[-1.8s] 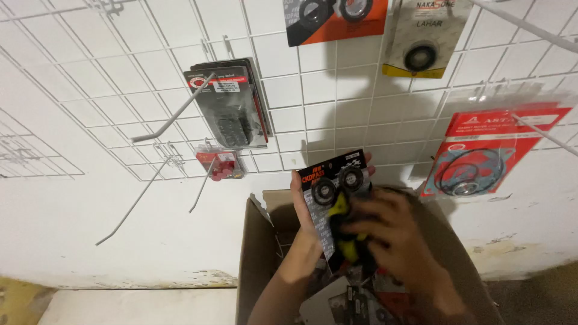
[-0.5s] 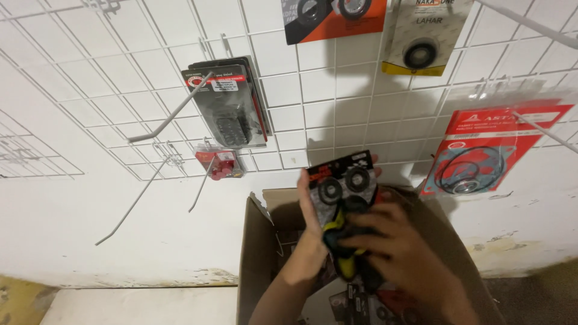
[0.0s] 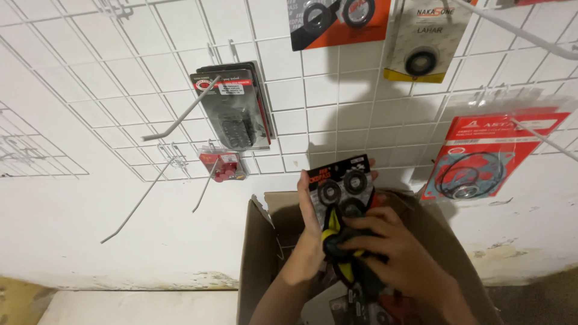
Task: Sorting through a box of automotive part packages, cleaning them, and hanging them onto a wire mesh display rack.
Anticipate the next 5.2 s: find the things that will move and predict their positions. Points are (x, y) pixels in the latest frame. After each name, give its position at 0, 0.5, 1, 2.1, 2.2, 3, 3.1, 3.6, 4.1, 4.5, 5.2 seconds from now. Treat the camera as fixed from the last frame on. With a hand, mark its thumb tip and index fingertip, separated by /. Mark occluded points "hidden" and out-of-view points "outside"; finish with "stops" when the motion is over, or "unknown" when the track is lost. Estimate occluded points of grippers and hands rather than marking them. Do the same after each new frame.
black and orange oil seal package: (345, 209) (347, 208) (362, 221) (355, 214) (376, 222) (385, 222) (381, 223) (377, 216) (378, 217) (374, 214) (369, 213)
yellow and black cleaning cloth: (344, 244) (335, 218) (369, 194) (361, 211) (363, 217) (444, 202) (442, 201) (374, 196) (350, 208) (353, 197) (379, 178)
left hand: (300, 181)/(315, 168) (311, 177)/(365, 163) (336, 188)/(375, 184) (340, 216)/(336, 191) (352, 203)/(393, 183) (373, 197)/(349, 149) (361, 202)/(358, 186) (356, 197)/(377, 184) (343, 196)/(371, 198) (340, 192)/(371, 186) (341, 190)/(351, 217)
right hand: (364, 263)/(343, 250) (348, 232)/(338, 218) (373, 213)/(381, 188) (361, 232)/(369, 213) (361, 241)/(371, 223) (404, 212)/(427, 191) (400, 210)/(422, 184) (362, 228)/(372, 193) (347, 235)/(351, 212) (351, 224)/(354, 202) (371, 202)/(381, 179)

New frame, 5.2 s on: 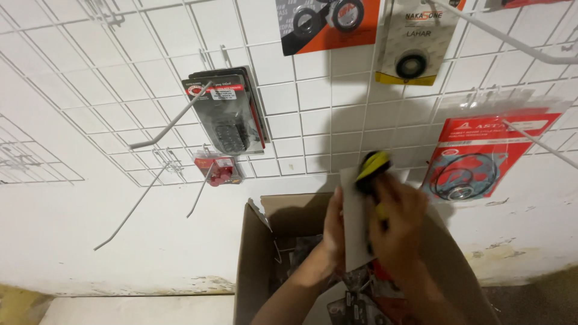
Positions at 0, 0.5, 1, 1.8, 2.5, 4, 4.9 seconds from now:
black and orange oil seal package: (366, 215) (361, 210) (355, 207) (317, 189) (339, 192) (353, 209) (362, 216)
yellow and black cleaning cloth: (375, 181) (342, 210) (339, 211) (359, 193) (327, 227) (380, 174) (375, 182)
left hand: (338, 192)/(347, 219) (324, 183)/(350, 190) (319, 181)/(343, 190) (288, 184)/(307, 171) (306, 187)/(322, 182) (318, 193)/(340, 175) (334, 196)/(371, 194)
right hand: (367, 204)/(376, 181) (340, 233)/(345, 218) (338, 234)/(342, 216) (360, 216)/(358, 198) (332, 253)/(328, 234) (373, 193)/(381, 172) (364, 206)/(375, 188)

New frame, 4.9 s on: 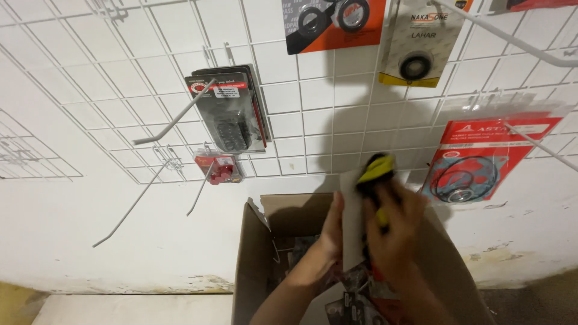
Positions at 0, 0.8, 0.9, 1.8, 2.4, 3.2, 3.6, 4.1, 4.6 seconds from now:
black and orange oil seal package: (363, 217) (360, 213) (368, 216) (365, 213) (364, 216) (361, 210) (351, 201) (340, 199) (340, 198)
yellow and black cleaning cloth: (377, 182) (379, 181) (350, 200) (359, 192) (400, 173) (389, 173) (368, 186) (373, 186) (344, 232)
left hand: (335, 196)/(372, 195) (330, 193)/(367, 184) (332, 193)/(362, 194) (333, 191)/(359, 186) (328, 182)/(364, 188) (334, 185)/(368, 190) (321, 187)/(349, 180) (306, 183)/(332, 167) (299, 179)/(334, 166)
right hand: (366, 207)/(377, 188) (371, 205)/(381, 184) (349, 227)/(352, 202) (352, 219)/(359, 200) (389, 190)/(398, 174) (379, 191)/(388, 179) (365, 210)/(370, 194) (367, 206)/(373, 190) (368, 253)/(355, 247)

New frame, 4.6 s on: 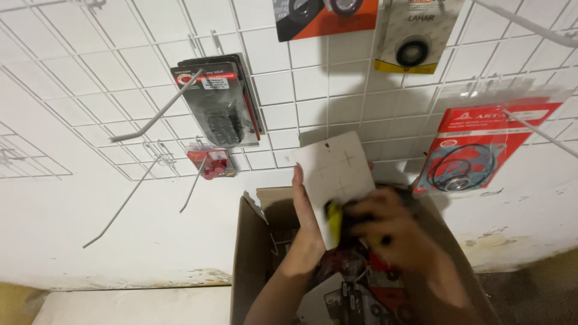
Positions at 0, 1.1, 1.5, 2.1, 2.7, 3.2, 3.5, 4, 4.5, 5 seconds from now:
black and orange oil seal package: (339, 188) (354, 197) (360, 201) (375, 201) (386, 198) (384, 199) (374, 195) (368, 189) stops
yellow and black cleaning cloth: (343, 222) (356, 178) (369, 179) (427, 202) (351, 191) (383, 174) (374, 183) (374, 182) (374, 185) (397, 166)
left hand: (296, 170)/(332, 155) (307, 162)/(346, 154) (342, 194)/(356, 184) (369, 197)/(349, 145) (374, 199)/(378, 198) (376, 203)/(381, 185) (356, 203)/(364, 181) (352, 197)/(359, 182) (349, 179)/(355, 195) (359, 180)/(366, 193)
right hand: (367, 243)/(355, 237) (369, 200)/(366, 196) (356, 205)/(373, 188) (402, 198)/(413, 164) (367, 214)/(358, 200) (400, 200)/(399, 194) (391, 213)/(385, 189) (381, 211)/(380, 191) (385, 212)/(384, 190) (408, 192)/(410, 178)

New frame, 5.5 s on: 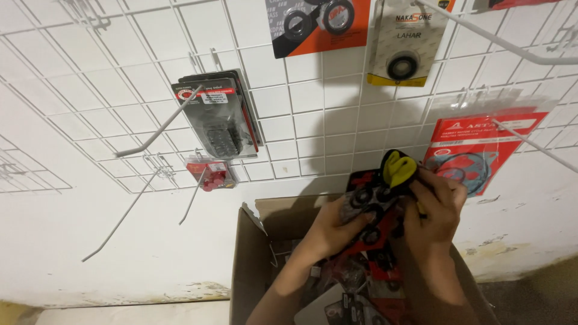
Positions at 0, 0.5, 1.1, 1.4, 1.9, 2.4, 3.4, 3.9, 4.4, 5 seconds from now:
black and orange oil seal package: (370, 211) (375, 219) (353, 204) (358, 208) (341, 192) (346, 195) (347, 210) (360, 215) (356, 210) (363, 216)
yellow and black cleaning cloth: (400, 175) (377, 184) (333, 217) (351, 202) (336, 221) (338, 222) (376, 214) (385, 200) (358, 221) (391, 188)
left hand: (368, 220)/(369, 217) (357, 197)/(376, 187) (296, 182)/(332, 171) (335, 185)/(353, 195) (306, 187)/(320, 172) (319, 203)/(316, 183) (318, 181)/(319, 162) (330, 187)/(349, 187) (332, 201)/(336, 184) (342, 188)/(344, 210)
right hand: (410, 201)/(408, 181) (393, 213)/(388, 195) (352, 242)/(341, 230) (370, 226)/(358, 204) (352, 246)/(344, 225) (353, 242)/(345, 225) (396, 229)/(388, 212) (402, 221)/(398, 202) (375, 243)/(367, 231) (402, 217)/(396, 196)

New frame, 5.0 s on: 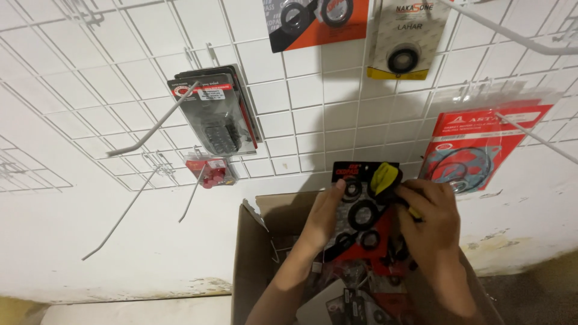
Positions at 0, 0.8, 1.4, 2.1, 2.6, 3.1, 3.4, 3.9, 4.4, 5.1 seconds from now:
black and orange oil seal package: (361, 212) (362, 215) (371, 230) (366, 218) (365, 219) (368, 215) (358, 207) (350, 201) (353, 198) (335, 188)
yellow and black cleaning cloth: (388, 184) (386, 194) (385, 193) (372, 207) (367, 208) (360, 217) (367, 208) (350, 226) (352, 224) (354, 231)
left hand: (340, 184)/(342, 207) (339, 187)/(351, 207) (370, 230)/(376, 219) (339, 189)/(352, 180) (341, 189)/(351, 211) (342, 188)/(363, 200) (326, 182)/(356, 189) (318, 186)/(344, 183) (320, 189)/(344, 182) (290, 193)/(310, 167)
right hand: (400, 213)/(394, 193) (403, 214)/(397, 197) (406, 215)/(399, 198) (387, 232)/(374, 215) (384, 231)/(374, 220) (370, 248)/(356, 230) (385, 233)/(373, 215) (361, 250)/(352, 232) (361, 250)/(353, 230) (366, 256)/(358, 239)

